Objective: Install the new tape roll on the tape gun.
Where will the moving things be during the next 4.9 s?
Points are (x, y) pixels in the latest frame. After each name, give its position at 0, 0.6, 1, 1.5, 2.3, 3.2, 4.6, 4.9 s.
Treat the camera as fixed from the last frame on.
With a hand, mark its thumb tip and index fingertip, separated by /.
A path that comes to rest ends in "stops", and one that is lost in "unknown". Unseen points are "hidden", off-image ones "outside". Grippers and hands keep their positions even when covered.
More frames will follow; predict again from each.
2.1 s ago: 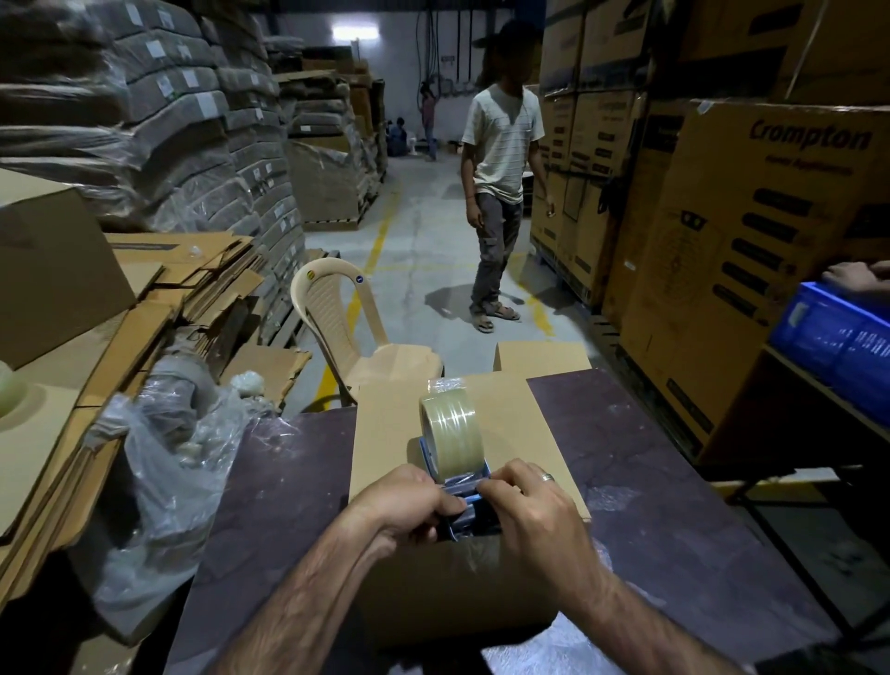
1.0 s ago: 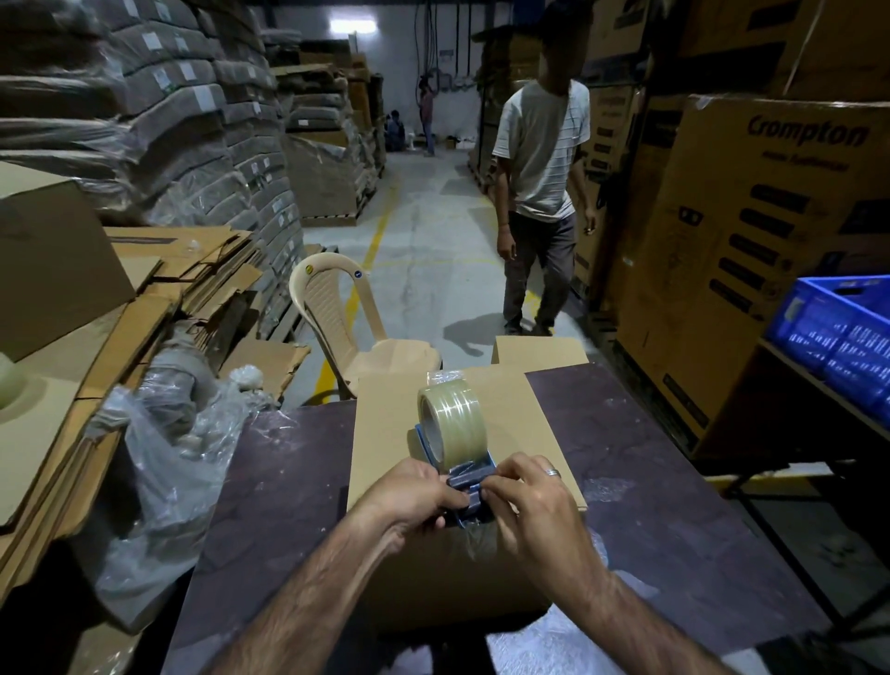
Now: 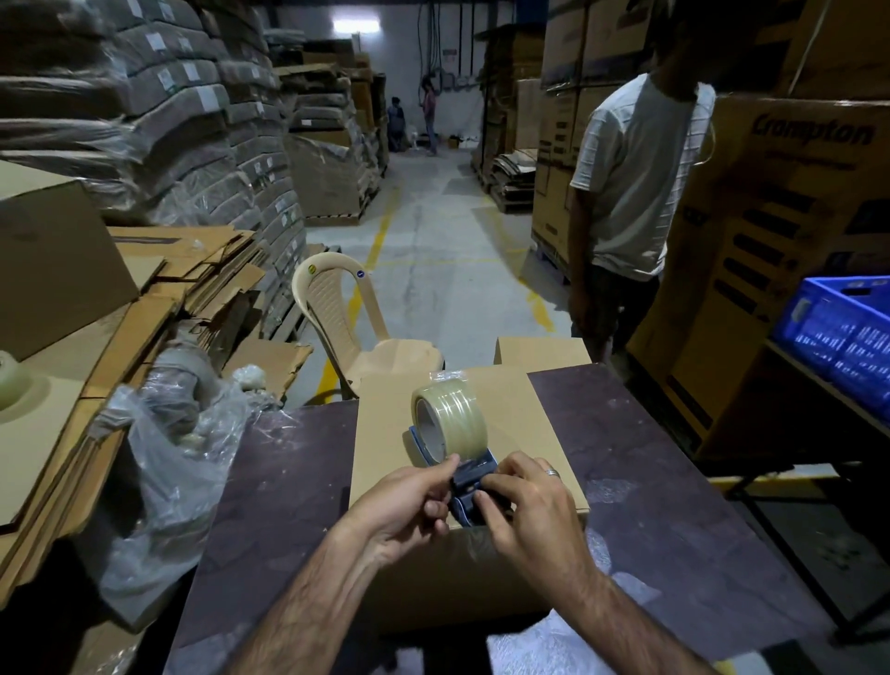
left hand: (463, 459)/(466, 481) (460, 462)/(473, 482) (450, 472)/(459, 490) (421, 493)/(416, 484) (379, 505)/(391, 498) (292, 508)/(293, 502) (463, 477)/(471, 495) (468, 484)/(475, 499)
right hand: (477, 499)/(479, 495) (468, 482)/(473, 495) (482, 467)/(482, 465) (492, 472)/(489, 466) (491, 458)/(492, 449) (495, 457)/(495, 448) (493, 493)/(485, 481) (494, 493)/(486, 487)

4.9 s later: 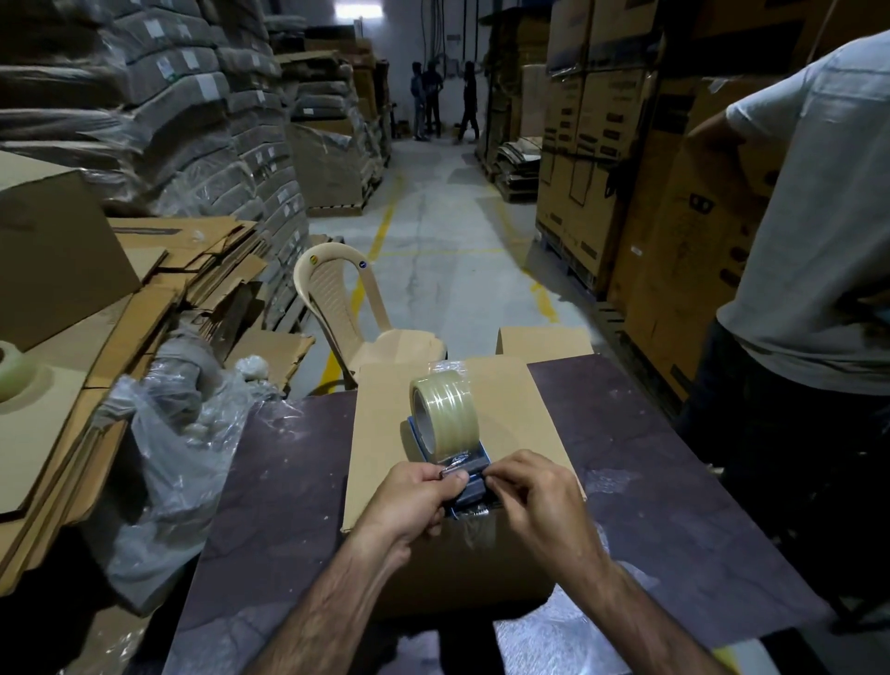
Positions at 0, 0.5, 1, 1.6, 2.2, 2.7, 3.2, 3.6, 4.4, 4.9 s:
left hand: (464, 474)/(472, 488) (453, 482)/(464, 483) (449, 482)/(457, 481) (447, 474)/(436, 479) (433, 465)/(437, 470) (439, 460)/(441, 472) (429, 468)/(438, 477) (434, 457)/(435, 477) (427, 453)/(434, 469) (426, 466)/(436, 478)
right hand: (491, 482)/(483, 476) (486, 482)/(479, 479) (471, 478)/(471, 477) (462, 452)/(470, 421) (458, 447)/(467, 403) (459, 446)/(470, 403) (461, 448)/(469, 404) (461, 466)/(472, 404) (461, 473)/(468, 464) (455, 468)/(457, 459)

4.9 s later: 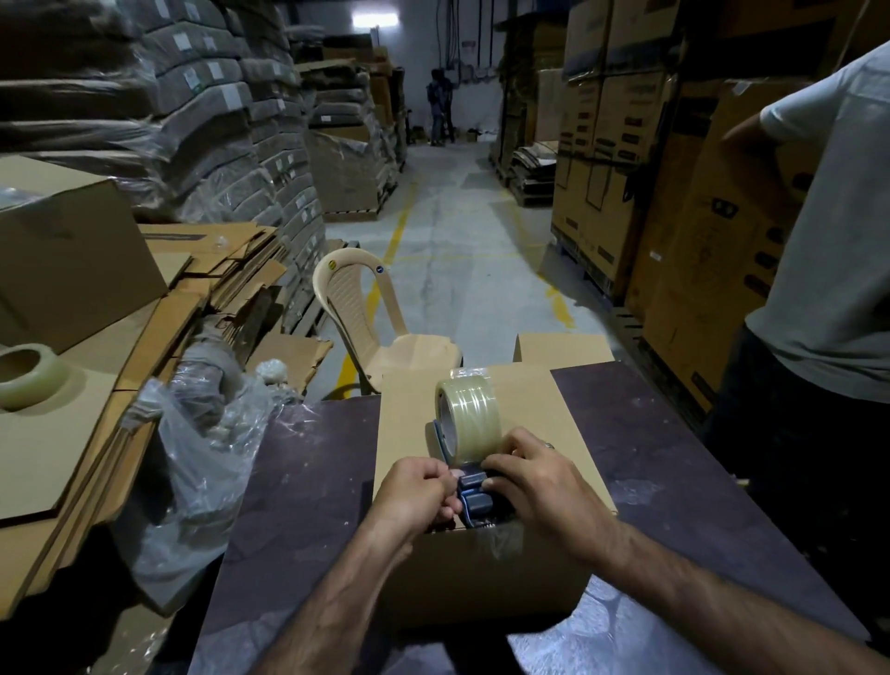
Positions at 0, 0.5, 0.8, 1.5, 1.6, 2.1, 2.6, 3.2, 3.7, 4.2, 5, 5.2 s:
blue tape gun with clear tape roll: (471, 450) (471, 450) (472, 450) (493, 457) (497, 463) (489, 462) (481, 469) (491, 468) (490, 466) stops
left hand: (452, 475)/(464, 487) (459, 472)/(466, 484) (456, 471)/(462, 477) (483, 446)/(485, 459) (487, 451)/(489, 464) (508, 521)/(463, 446) (468, 507)/(460, 465) (464, 503)/(473, 459) (461, 502)/(454, 461) (449, 491)/(449, 462) (464, 501)/(458, 442) (474, 497)/(463, 476)
right hand: (483, 478)/(484, 468) (489, 498)/(491, 481) (475, 483)/(493, 471) (492, 489)/(490, 489) (499, 486)/(500, 475) (491, 476)/(481, 461) (480, 477)/(464, 476) (488, 480)/(462, 487) (483, 488)/(470, 477) (486, 481)/(487, 489) (483, 483)/(475, 483) (483, 479)/(476, 477)

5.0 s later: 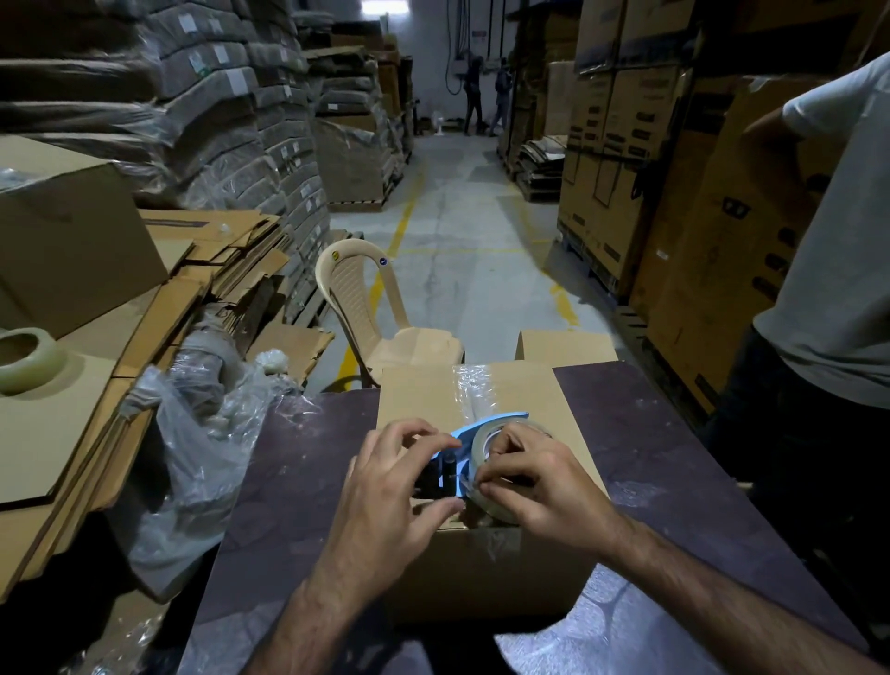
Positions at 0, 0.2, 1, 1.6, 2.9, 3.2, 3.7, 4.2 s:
blue tape gun with clear tape roll: (484, 466) (483, 464) (477, 459) (482, 452) (482, 449) (483, 448) (481, 452) (485, 455)
left hand: (462, 502)/(457, 442) (472, 499)/(461, 477) (460, 515)/(447, 476) (447, 482)/(452, 435) (438, 461)/(448, 429) (437, 460)/(446, 438) (472, 477)/(463, 424) (470, 461)/(463, 461)
right hand: (481, 484)/(473, 484) (482, 480)/(474, 478) (467, 472)/(476, 472) (485, 461)/(499, 471) (463, 440)/(451, 441) (464, 441)/(454, 440) (475, 446)/(472, 447) (471, 455)/(476, 446)

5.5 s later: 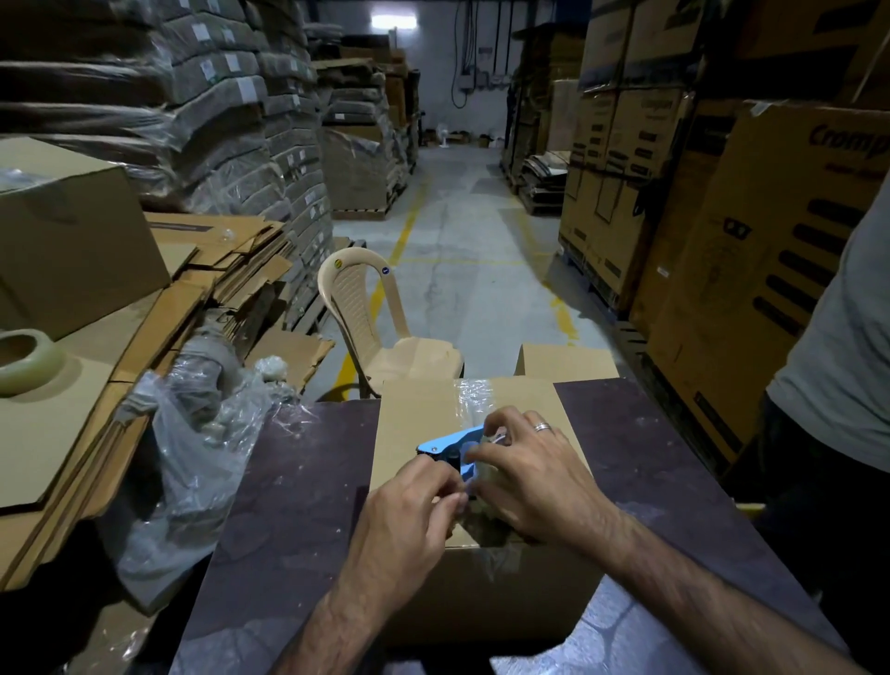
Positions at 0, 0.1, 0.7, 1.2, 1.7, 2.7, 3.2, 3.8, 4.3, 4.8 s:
left hand: (464, 491)/(461, 490) (460, 488)/(460, 487) (460, 508)/(452, 455) (475, 498)/(463, 422) (461, 485)/(456, 450) (453, 474)/(453, 446) (450, 472)/(452, 439) (452, 472)/(456, 439) (455, 446)/(456, 430) (453, 464)/(452, 456)
right hand: (470, 485)/(465, 456) (469, 493)/(460, 477) (471, 494)/(477, 492) (477, 490)/(482, 488) (483, 450)/(485, 454) (479, 434)/(484, 445) (469, 448)/(454, 441) (469, 453)/(455, 445) (467, 452)/(462, 452) (468, 470)/(471, 450)

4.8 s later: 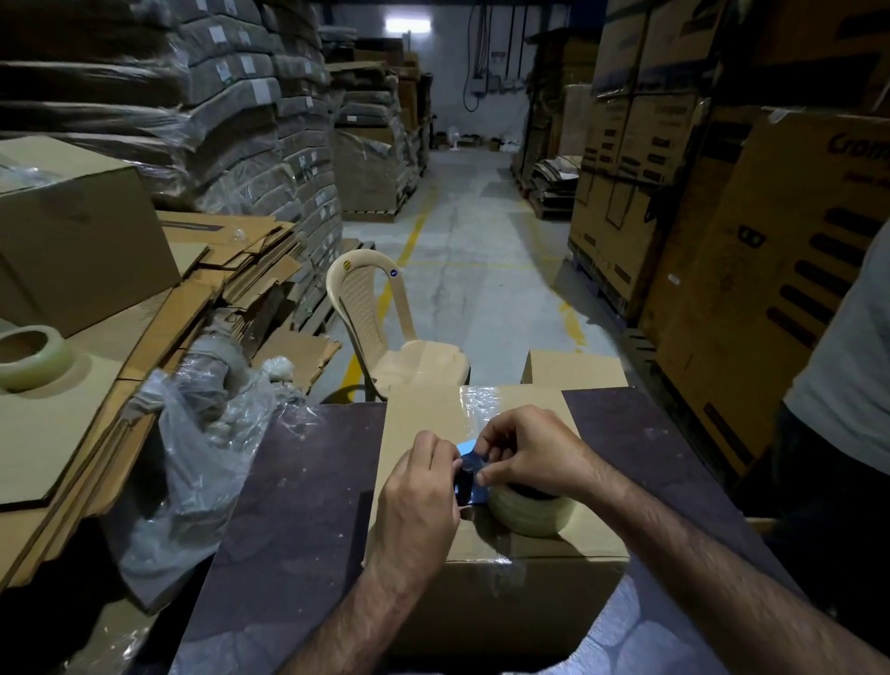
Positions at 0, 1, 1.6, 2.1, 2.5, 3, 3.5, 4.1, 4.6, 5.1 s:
left hand: (459, 474)/(458, 465) (454, 479)/(454, 481) (455, 474)/(453, 478) (446, 472)/(453, 481) (446, 468)/(461, 479) (444, 475)/(461, 498) (441, 467)/(441, 473) (429, 482)/(432, 488) (404, 496)/(403, 507) (428, 447)/(430, 429)
right hand: (474, 481)/(478, 460) (475, 459)/(481, 458) (469, 447)/(480, 453) (466, 452)/(473, 458) (465, 455)/(486, 448) (477, 445)/(476, 442) (463, 502)/(469, 418) (476, 507)/(470, 444) (479, 541)/(460, 432) (563, 432)/(526, 416)

